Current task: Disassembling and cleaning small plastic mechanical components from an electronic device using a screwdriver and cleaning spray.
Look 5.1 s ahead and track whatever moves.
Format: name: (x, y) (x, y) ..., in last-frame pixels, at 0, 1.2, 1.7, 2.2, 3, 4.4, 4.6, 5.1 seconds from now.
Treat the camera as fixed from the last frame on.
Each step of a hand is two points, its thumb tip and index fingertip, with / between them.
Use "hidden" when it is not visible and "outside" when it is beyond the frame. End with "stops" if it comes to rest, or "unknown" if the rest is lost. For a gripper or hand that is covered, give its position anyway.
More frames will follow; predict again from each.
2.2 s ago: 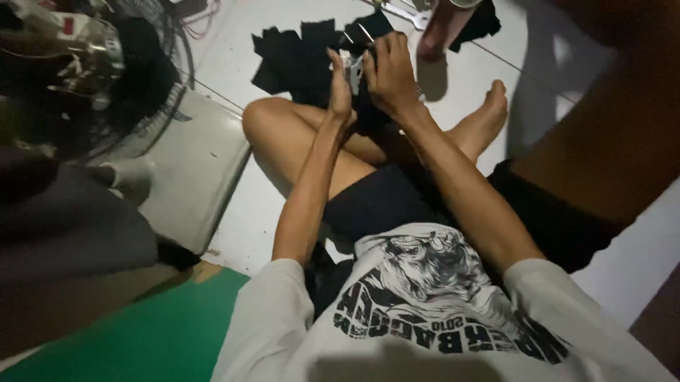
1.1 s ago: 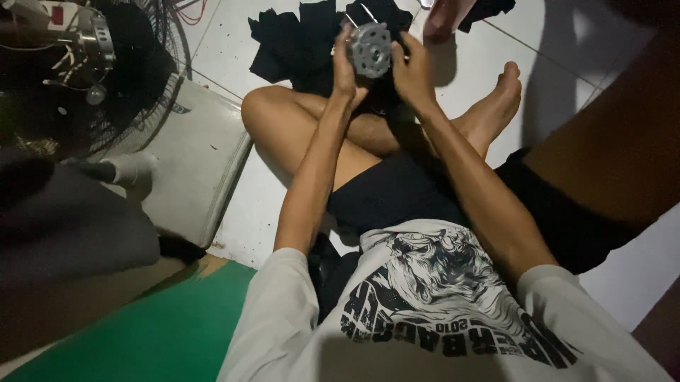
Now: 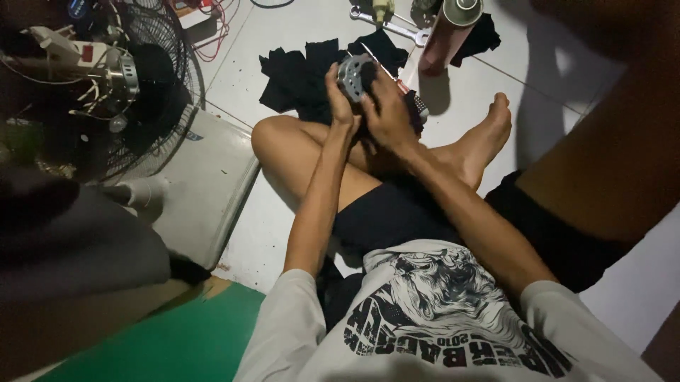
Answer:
round perforated metal motor cover: (354, 79) (350, 87) (355, 92) (361, 91) (361, 96) (344, 92) (343, 89) (337, 84)
small black wiping rag: (369, 76) (355, 83) (361, 88) (370, 102) (378, 96) (367, 93) (368, 90) (354, 100)
left hand: (332, 68)/(353, 59) (342, 80)/(337, 64) (351, 71)/(363, 61) (336, 72)/(370, 63) (342, 81)/(370, 73) (315, 72)/(339, 65) (316, 73)/(339, 65) (309, 81)/(335, 66)
right hand: (365, 100)/(367, 85) (356, 97)/(357, 82) (356, 96)/(363, 97) (367, 93)/(361, 84) (376, 85)/(368, 79) (370, 90)/(367, 74) (362, 99)/(369, 78) (338, 125)/(348, 99)

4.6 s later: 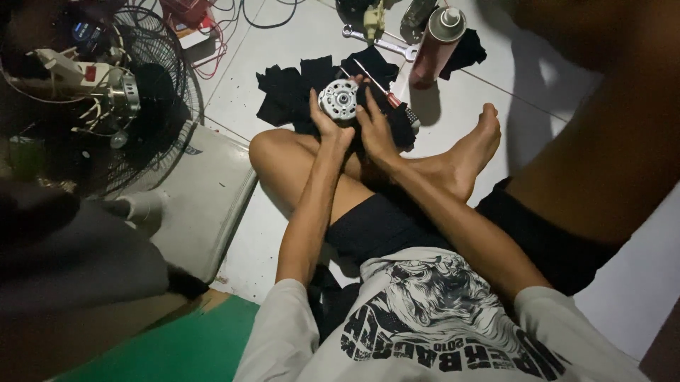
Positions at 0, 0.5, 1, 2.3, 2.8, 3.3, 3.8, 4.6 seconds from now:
round perforated metal motor cover: (340, 100) (333, 95) (349, 93) (350, 103) (378, 94) (366, 103) (352, 98) (363, 111)
small black wiping rag: (364, 101) (350, 111) (356, 93) (362, 103) (382, 126) (390, 97) (407, 79) (374, 98)
left hand: (313, 85)/(336, 77) (306, 93)/(332, 78) (329, 86)/(347, 75) (336, 90)/(350, 87) (328, 84)/(350, 62) (343, 81)/(361, 88) (323, 76)/(355, 76) (357, 83)/(367, 88)
right hand: (359, 109)/(365, 89) (335, 135)/(345, 110) (349, 112)/(356, 79) (350, 119)/(356, 83) (393, 87)/(390, 82) (375, 92)/(382, 102) (403, 76)/(399, 69) (370, 109)/(376, 102)

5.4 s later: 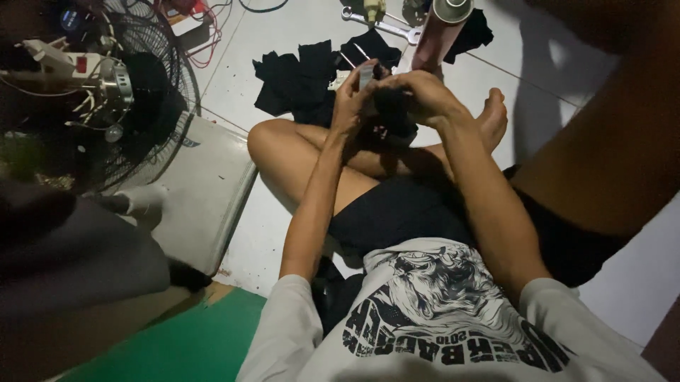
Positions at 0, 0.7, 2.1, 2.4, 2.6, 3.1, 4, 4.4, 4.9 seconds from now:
round perforated metal motor cover: (367, 77) (289, 59) (294, 76) stops
small black wiping rag: (391, 103) (412, 100) (381, 93) (381, 96) (380, 102) (382, 98) (353, 95) (351, 94) (374, 80)
left hand: (376, 83)/(375, 63) (310, 55)/(274, 44) (369, 72)/(372, 57) (370, 77)/(371, 60) (379, 78)/(367, 58) (389, 83)/(378, 64) (325, 70)/(343, 80) (330, 65)/(341, 66) (350, 66)/(377, 58)
right hand: (393, 84)/(378, 86) (411, 68)/(398, 70) (376, 88)/(374, 90) (375, 96)/(379, 95) (380, 96)/(376, 93) (389, 99)/(388, 99) (381, 102)/(377, 89) (370, 112)/(362, 91) (379, 86)/(378, 60)

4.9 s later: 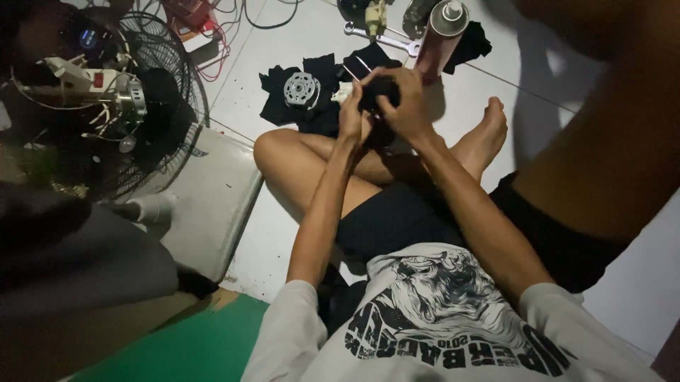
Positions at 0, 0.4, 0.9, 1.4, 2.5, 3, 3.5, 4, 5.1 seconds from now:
small black wiping rag: (378, 93) (342, 127) (356, 104) (355, 107) (376, 110) (386, 102) (445, 69) (388, 97) (397, 115)
left hand: (354, 80)/(380, 72) (305, 79)/(341, 48) (309, 48)/(349, 11) (304, 70)/(334, 34) (346, 91)/(348, 72) (358, 98)/(369, 73) (373, 115)/(356, 84) (372, 100)/(384, 87) (337, 96)/(338, 92)
right hand: (383, 98)/(381, 74) (341, 137)/(329, 115) (357, 115)/(359, 98) (343, 112)/(347, 103) (375, 117)/(376, 101) (374, 102)/(385, 103) (448, 38)/(454, 53) (379, 88)/(378, 86) (420, 122)/(430, 120)

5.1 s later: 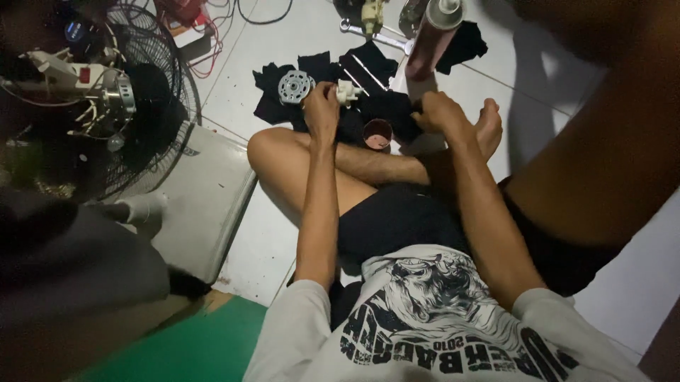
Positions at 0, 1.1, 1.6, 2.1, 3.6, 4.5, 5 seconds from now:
small black wiping rag: (393, 110) hidden hidden hidden (411, 141) stops
white plastic gearbox: (346, 93) (372, 102) (372, 88) (374, 93) (348, 74) (320, 82) (326, 85)
long screwdriver with dark blue handle: (367, 93) (367, 93) (367, 93) (367, 93) (367, 93) (367, 93) (377, 104)
left hand: (333, 90)/(334, 86) (360, 86)/(357, 69) (359, 85)/(357, 80) (368, 84)/(362, 77) (327, 79)/(329, 73) (298, 74)/(314, 67) (303, 75)/(314, 72)
right hand: (416, 118)/(426, 116) (370, 120)/(375, 87) (379, 85)/(382, 76) (371, 104)/(381, 79) (397, 114)/(400, 95) (405, 115)/(401, 99) (393, 125)/(396, 116)

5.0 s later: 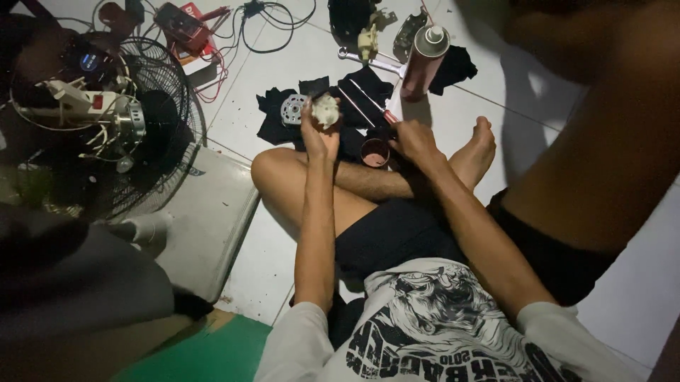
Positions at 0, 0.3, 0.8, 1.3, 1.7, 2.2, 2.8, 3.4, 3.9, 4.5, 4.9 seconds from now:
white plastic gearbox: (325, 109) (343, 105) (344, 98) (339, 99) (332, 100) (338, 95) (333, 107) (341, 105) (355, 114) (337, 115) (346, 110)
long screwdriver with dark blue handle: (375, 125) (381, 131) (386, 130) (388, 109) (396, 75) (416, 137) (409, 143) (410, 143) (410, 145) (414, 146) (406, 148)
left hand: (303, 100)/(313, 97) (326, 99)/(331, 89) (337, 99)/(338, 88) (329, 103)/(335, 88) (336, 110)/(330, 88) (339, 105)/(332, 92) (307, 96)/(320, 81) (322, 105)/(330, 83) (343, 111)/(343, 85) (313, 98)/(337, 101) (322, 98)/(332, 93)
right hand: (392, 143)/(394, 135) (401, 148)/(405, 147) (401, 148)/(404, 125) (402, 138)/(408, 121) (421, 111)/(418, 70) (433, 171)/(425, 142) (427, 172)/(422, 144) (428, 173)/(422, 144) (429, 170)/(420, 144) (426, 172)/(423, 144) (420, 174)/(413, 149)

